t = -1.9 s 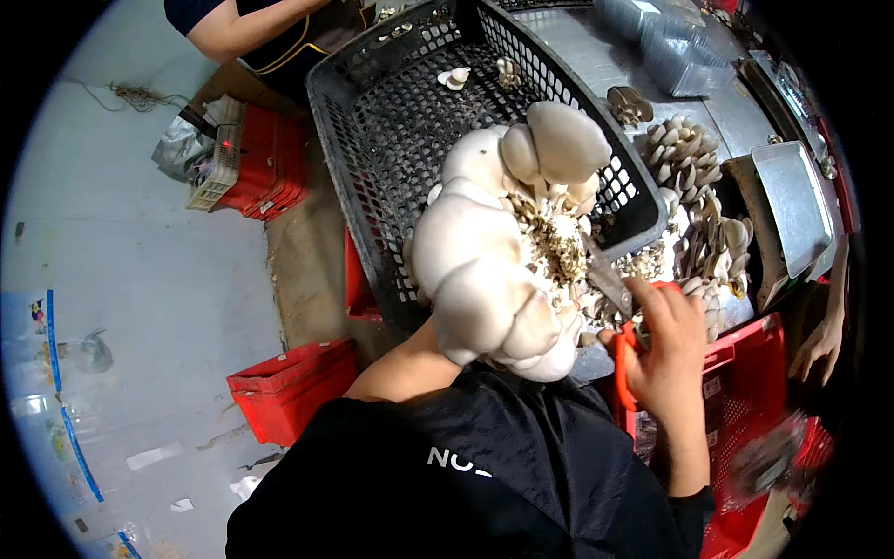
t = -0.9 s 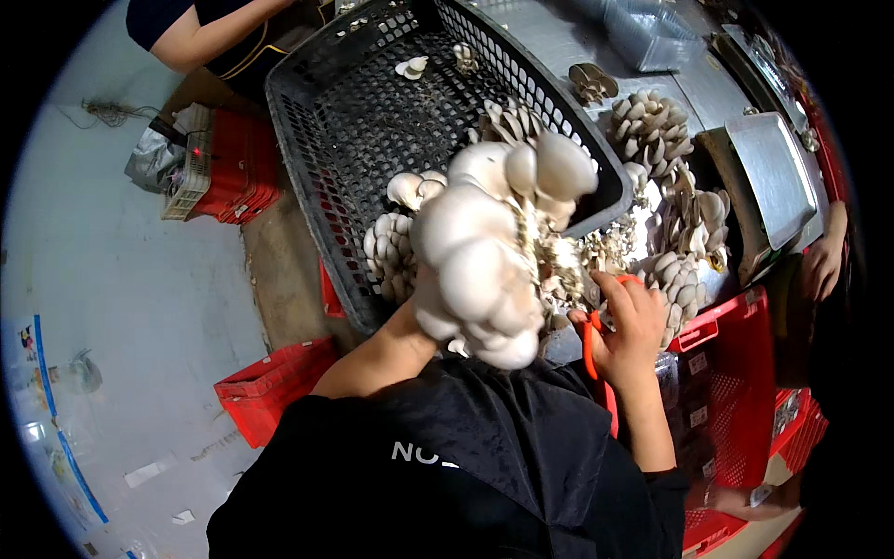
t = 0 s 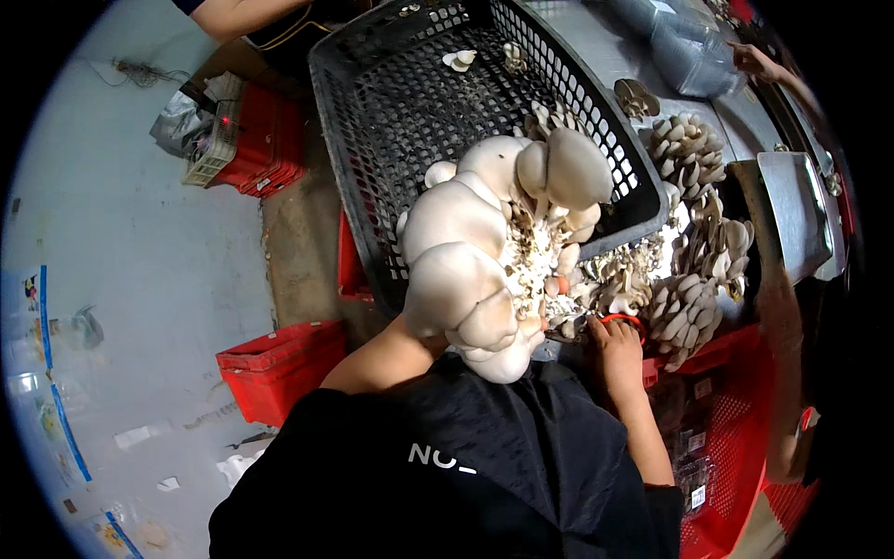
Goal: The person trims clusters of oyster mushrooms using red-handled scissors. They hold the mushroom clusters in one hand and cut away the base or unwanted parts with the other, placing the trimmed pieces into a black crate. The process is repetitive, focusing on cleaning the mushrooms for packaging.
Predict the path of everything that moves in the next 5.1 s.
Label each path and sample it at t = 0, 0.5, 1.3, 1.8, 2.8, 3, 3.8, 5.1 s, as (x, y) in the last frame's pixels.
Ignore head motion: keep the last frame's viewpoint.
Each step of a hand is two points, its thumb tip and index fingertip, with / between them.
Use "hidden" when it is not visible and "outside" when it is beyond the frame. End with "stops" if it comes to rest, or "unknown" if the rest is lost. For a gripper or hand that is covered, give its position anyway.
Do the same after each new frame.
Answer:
large white oyster mushroom cluster: (494, 252) (517, 245) (524, 244) (516, 259) (517, 251) (526, 260) (520, 240) (516, 239)
red-handled scissors: (603, 326) (594, 351) stops
left hand: (551, 309)/(585, 185) (554, 308)/(580, 208) (555, 306)/(535, 296) (529, 312)/(521, 289) (545, 325)/(542, 308) (546, 320)/(543, 295) (543, 300)/(540, 280) (528, 289)/(530, 231)
right hand: (604, 342)/(594, 321) (577, 274)/(588, 233) (572, 262)/(580, 253) (544, 279)/(560, 263) (555, 300)/(549, 255) (563, 319)/(550, 257) (548, 305)/(556, 250) (549, 295)/(557, 256)

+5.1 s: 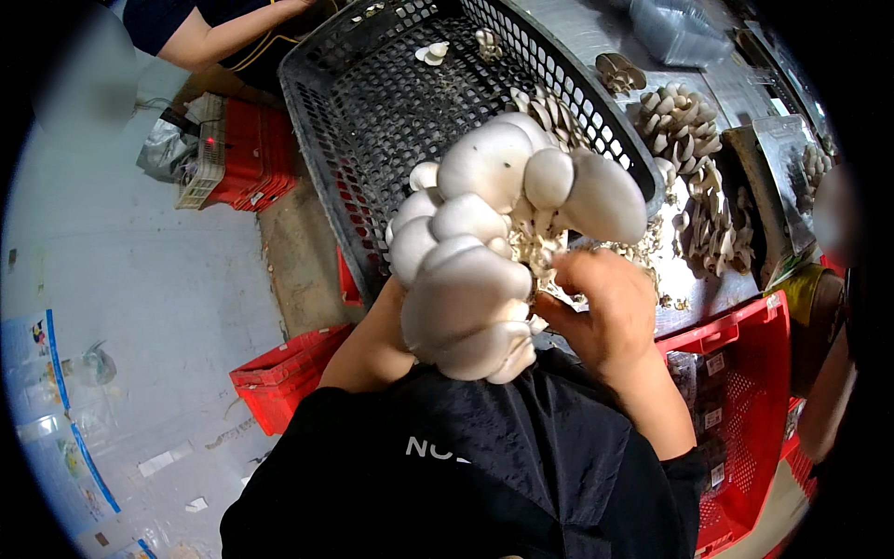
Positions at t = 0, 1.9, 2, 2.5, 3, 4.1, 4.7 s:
large white oyster mushroom cluster: (503, 243) (622, 222) (611, 220) (606, 214) (602, 206) (624, 192) (641, 203)
left hand: (522, 293)/(516, 234) (611, 258)/(609, 201) (611, 266)/(609, 205) (602, 268)/(600, 192) (602, 274)/(601, 186) (657, 265)/(651, 151) (682, 270)/(665, 136)
right hand: (543, 298)/(547, 261) (648, 235)/(650, 191) (642, 240)/(645, 189) (635, 228)/(646, 184) (633, 241)/(636, 224) (635, 249)/(637, 221) (625, 261)/(636, 238)

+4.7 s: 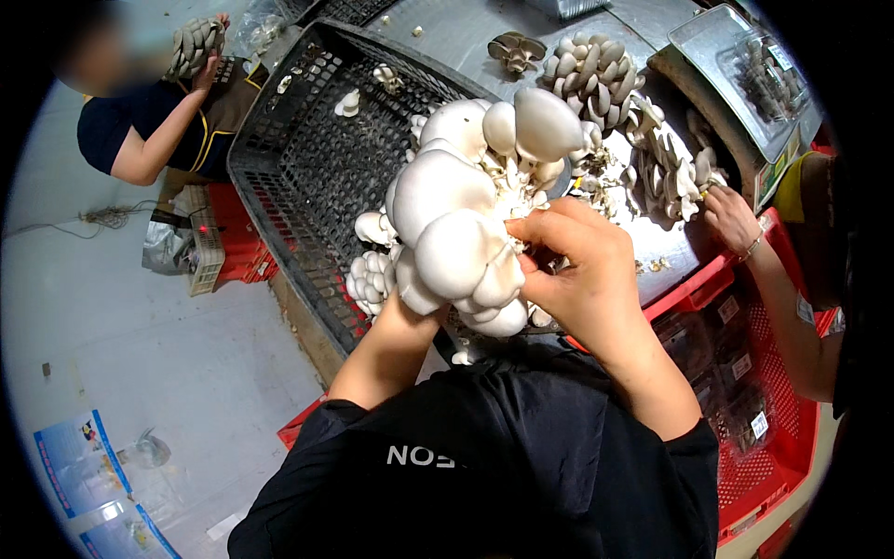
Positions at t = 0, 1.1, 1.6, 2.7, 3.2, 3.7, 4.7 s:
large white oyster mushroom cluster: (478, 212) (445, 228) (454, 221) (485, 248) (452, 222) (452, 236) (469, 251)
left hand: (529, 269)/(511, 119) (459, 216)/(491, 149) (480, 200)/(496, 123) (505, 278)/(521, 228) (445, 227)/(495, 211) (475, 210)/(505, 172) (511, 319)/(478, 323)
right hand: (523, 261)/(522, 235) (660, 217)/(653, 197) (533, 216)/(545, 150) (527, 260)/(539, 239) (547, 252)/(565, 249) (512, 230)/(526, 225) (545, 270)/(563, 257)

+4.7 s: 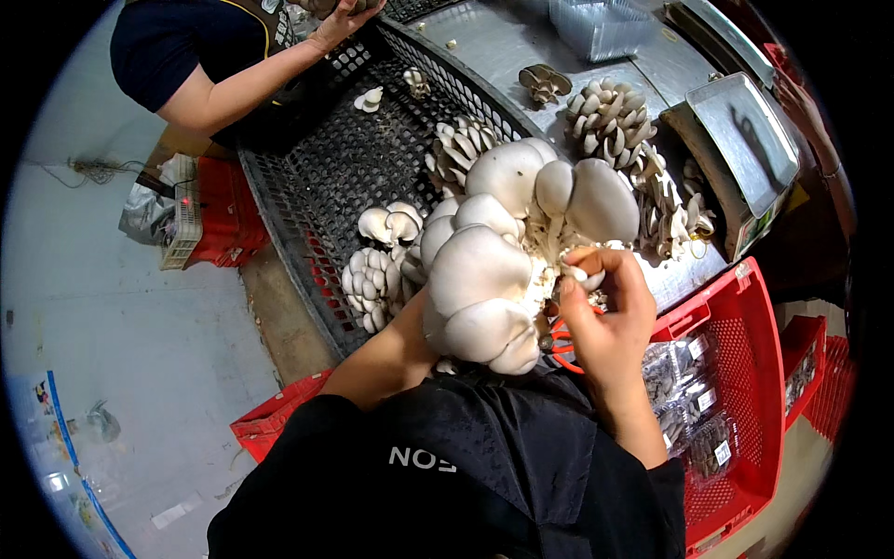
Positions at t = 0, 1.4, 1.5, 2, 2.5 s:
large white oyster mushroom cluster: (514, 252) (516, 244) (512, 242) (463, 226) (489, 230)
left hand: (537, 320)/(522, 316) (544, 315)/(545, 297) (541, 314)/(543, 297) (485, 209)/(521, 206) (505, 228)/(524, 178)
right hand: (566, 281)/(583, 271) (541, 250)/(551, 249) (540, 248)/(550, 249) (628, 242)/(633, 227) (542, 268)/(545, 279)

